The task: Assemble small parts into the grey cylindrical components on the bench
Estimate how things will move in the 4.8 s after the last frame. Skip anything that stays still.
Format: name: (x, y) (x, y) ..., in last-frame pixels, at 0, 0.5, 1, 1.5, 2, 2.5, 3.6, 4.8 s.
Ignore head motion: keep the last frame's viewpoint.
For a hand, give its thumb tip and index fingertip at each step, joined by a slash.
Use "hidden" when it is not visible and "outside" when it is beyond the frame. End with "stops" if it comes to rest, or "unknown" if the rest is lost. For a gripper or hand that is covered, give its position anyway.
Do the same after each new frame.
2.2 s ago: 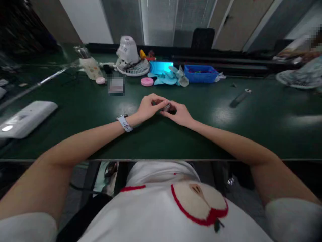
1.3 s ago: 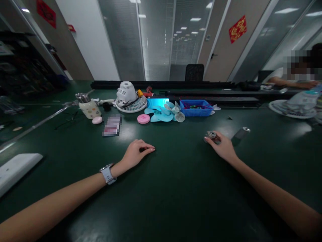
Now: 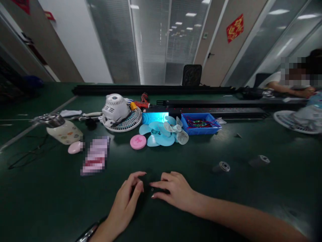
grey metal cylinder: (221, 167) (221, 167) (221, 167) (221, 167) (220, 168) (164, 169) (211, 151) (215, 153)
small dark ring part: (152, 190) hidden hidden hidden (223, 165) (165, 168) hidden hidden
left hand: (142, 181)/(145, 175) (148, 183)/(152, 177) (152, 178)/(155, 173) (153, 179)/(156, 173) (151, 179)/(153, 172) (161, 172)/(166, 164) (154, 175)/(155, 166) (146, 161)/(147, 162)
right hand: (152, 199)/(149, 184) (211, 164)/(207, 161) (226, 166)/(223, 162) (226, 168)/(223, 163) (216, 171)/(216, 160) (161, 179)/(160, 165) (205, 153)/(206, 147) (154, 174)/(152, 170)

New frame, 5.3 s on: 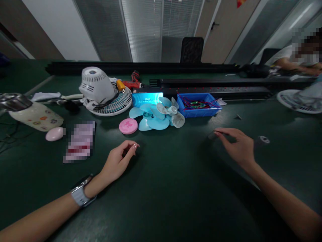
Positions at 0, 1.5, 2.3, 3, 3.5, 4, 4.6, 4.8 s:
grey metal cylinder: (214, 135) (160, 162) (208, 135) (213, 133) (213, 133) (213, 133) (214, 134) (183, 152)
small dark ring part: hidden hidden (147, 160) (147, 160) hidden hidden (217, 132) (185, 150)
left hand: (137, 147)/(138, 148) (161, 162)/(165, 158) (139, 152)/(141, 142) (131, 152)/(137, 158) (132, 153)/(138, 159) (133, 153)/(138, 159) (137, 153)/(143, 150) (150, 162)/(155, 147)
right hand: (219, 133)/(217, 130) (157, 172)/(156, 158) (203, 140)/(205, 131) (152, 173)/(148, 158) (207, 134)/(206, 131) (221, 129)/(220, 129) (207, 138)/(210, 131) (181, 159)/(179, 146)

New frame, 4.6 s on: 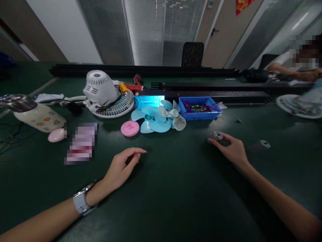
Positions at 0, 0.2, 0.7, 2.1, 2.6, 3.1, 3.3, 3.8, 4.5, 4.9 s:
grey metal cylinder: (215, 137) (186, 155) (163, 163) (217, 137) (217, 137) (217, 137) (217, 137) (217, 137) (219, 137) (161, 166)
small dark ring part: (218, 135) (187, 153) hidden (146, 158) (146, 162) hidden hidden hidden hidden (162, 165)
left hand: (139, 155)/(145, 153) (152, 165)/(157, 150) (163, 164)/(166, 159) (141, 151)/(144, 147) (142, 151)/(144, 148) (142, 152)/(143, 149) (142, 152)/(144, 149) (142, 152)/(143, 148) (144, 154)/(145, 149) (157, 167)/(162, 154)
right hand: (209, 141)/(211, 134) (182, 162)/(181, 149) (158, 174)/(157, 161) (188, 155)/(188, 143) (147, 167)/(146, 158) (189, 143)/(186, 138) (221, 132)/(219, 130) (226, 134)/(224, 131) (212, 141)/(215, 131) (158, 178)/(157, 160)

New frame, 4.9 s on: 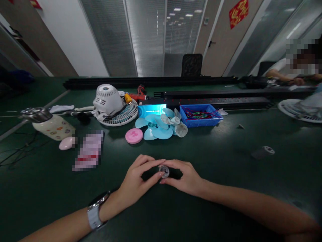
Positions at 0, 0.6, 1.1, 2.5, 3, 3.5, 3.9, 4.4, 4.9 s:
grey metal cylinder: (164, 172) (165, 174) (194, 148) (216, 140) (216, 140) (217, 141) (169, 167) (162, 168) (190, 147)
small dark ring part: (165, 171) hidden hidden hidden hidden (220, 138) (169, 167) hidden hidden
left hand: (160, 173)/(165, 161) (162, 173)/(165, 171) (150, 167)/(152, 160) (141, 155)/(142, 162) (140, 155)/(141, 162) (140, 155)/(142, 162) (156, 170)/(160, 155) (161, 163)/(163, 164) (153, 162)/(153, 162)
right hand: (161, 185)/(160, 166) (162, 185)/(161, 171) (193, 153)/(192, 144) (223, 138)/(220, 134) (224, 138)/(222, 135) (214, 144)/(216, 136) (169, 177)/(165, 163) (159, 178)/(159, 165) (188, 153)/(188, 143)

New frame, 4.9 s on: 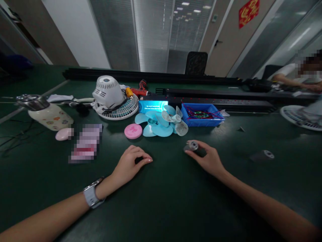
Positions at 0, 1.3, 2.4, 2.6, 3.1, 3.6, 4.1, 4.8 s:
grey metal cylinder: (191, 147) (216, 142) (216, 142) (216, 142) (177, 157) (166, 158) (168, 157) (217, 144)
small dark ring part: hidden hidden hidden hidden (179, 156) (166, 158) (155, 160) (152, 160)
left hand: (151, 160)/(152, 160) (135, 155)/(133, 164) (133, 156)/(127, 171) (134, 156)/(129, 170) (155, 164)/(160, 153) (167, 157)/(169, 154) (154, 159)/(155, 158) (135, 153)/(138, 151)
right hand: (188, 153)/(188, 143) (178, 149)/(176, 146) (221, 139)/(219, 138) (218, 142)/(217, 137) (175, 164)/(173, 150) (162, 164)/(160, 152) (165, 164)/(164, 151) (207, 146)/(215, 134)

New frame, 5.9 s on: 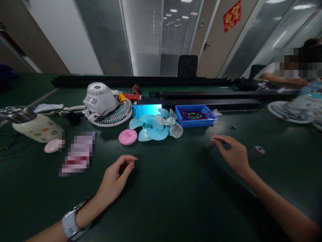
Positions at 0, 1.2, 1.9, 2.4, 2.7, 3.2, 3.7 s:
grey metal cylinder: (210, 143) (158, 166) (168, 158) (220, 143) stops
small dark ring part: hidden (159, 165) (150, 163) (148, 164) (148, 164) (163, 158) hidden
left hand: (134, 163)/(135, 160) (155, 167)/(159, 158) (148, 165)/(150, 160) (135, 162)/(139, 157) (131, 162)/(136, 159) (133, 163)/(137, 162) (135, 163)/(138, 162)
right hand: (215, 140)/(213, 138) (155, 176)/(152, 162) (164, 164)/(164, 151) (216, 144)/(221, 137) (182, 161)/(181, 149) (167, 160)/(165, 156) (226, 138)/(224, 137)

